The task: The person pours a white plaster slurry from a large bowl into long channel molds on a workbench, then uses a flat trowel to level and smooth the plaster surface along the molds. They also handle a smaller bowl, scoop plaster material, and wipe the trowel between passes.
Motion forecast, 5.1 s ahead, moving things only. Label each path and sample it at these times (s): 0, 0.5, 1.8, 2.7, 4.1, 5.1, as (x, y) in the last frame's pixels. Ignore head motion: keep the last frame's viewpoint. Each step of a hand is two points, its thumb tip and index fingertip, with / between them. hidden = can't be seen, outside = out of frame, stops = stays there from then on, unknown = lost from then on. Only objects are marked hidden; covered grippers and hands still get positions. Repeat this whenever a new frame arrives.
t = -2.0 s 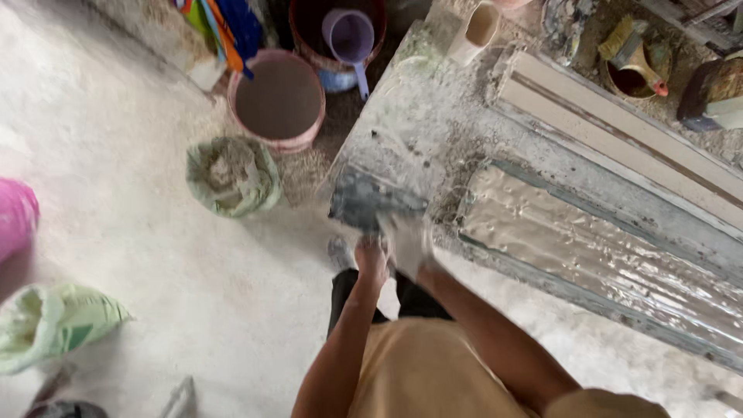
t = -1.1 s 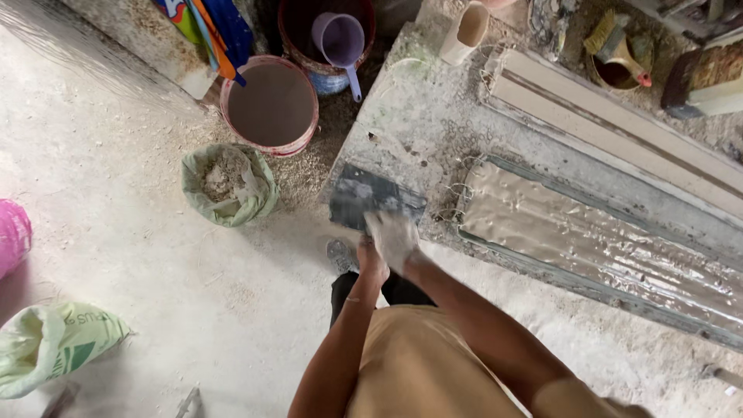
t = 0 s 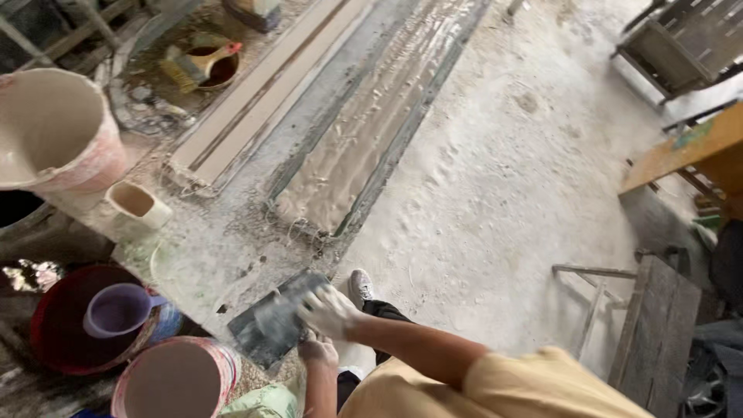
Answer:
large dark rectangular scraper plate: (272, 327) (266, 340) (262, 299) (247, 336) outside (210, 410)
small dark notched scraper: (287, 310) (259, 314) (282, 326) (224, 265) (284, 314) (246, 212)
left hand: (298, 318)/(301, 305) (292, 340)/(301, 338) (263, 325)/(216, 344) (249, 375)/(259, 378) outside outside
right hand: (309, 323)/(305, 310) (291, 324)/(282, 308) (311, 318)/(293, 307) (240, 263)/(239, 262) (299, 305)/(276, 316) (252, 221)/(260, 225)

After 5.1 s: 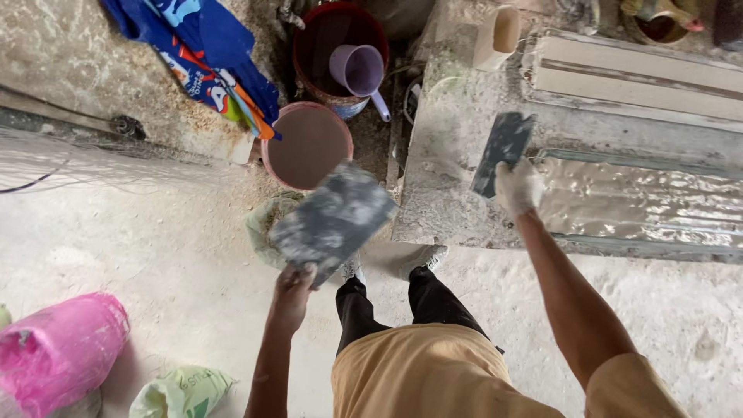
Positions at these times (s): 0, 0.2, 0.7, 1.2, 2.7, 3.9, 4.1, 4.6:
large dark rectangular scraper plate: (332, 223) (415, 229) (447, 190) (440, 241) (417, 219) (438, 216) (439, 212) (420, 223)
small dark notched scraper: (503, 153) (542, 159) (519, 231) (508, 240) (417, 183) (440, 240) (424, 221) (445, 216)
left hand: (315, 263)/(319, 262) (373, 237)/(370, 241) (437, 196)/(438, 185) (396, 240)/(411, 248) (422, 221)/(418, 227) (407, 227)/(398, 220) (402, 232)/(402, 237) (418, 239)/(415, 240)
right hand: (496, 164)/(494, 172) (534, 179)/(534, 174) (514, 250)/(512, 252) (505, 263)/(503, 253) (432, 215)/(420, 199) (444, 247)/(449, 233) (437, 245)/(440, 228) (457, 235)/(453, 226)

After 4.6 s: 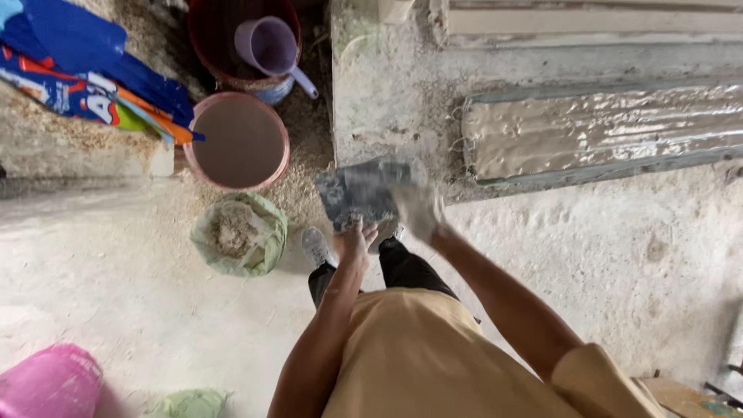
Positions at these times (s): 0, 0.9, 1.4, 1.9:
large dark rectangular scraper plate: (358, 197) (358, 198) (251, 255) (235, 266)
small dark notched scraper: (378, 186) (372, 189) (355, 159) (369, 213)
left hand: (358, 214)/(357, 215) (347, 214)/(346, 215) (230, 276)/(227, 274) (226, 295)/(224, 290)
right hand: (393, 202)/(389, 193) (375, 200)/(373, 186) (357, 156)/(371, 152) (380, 211)/(359, 200)

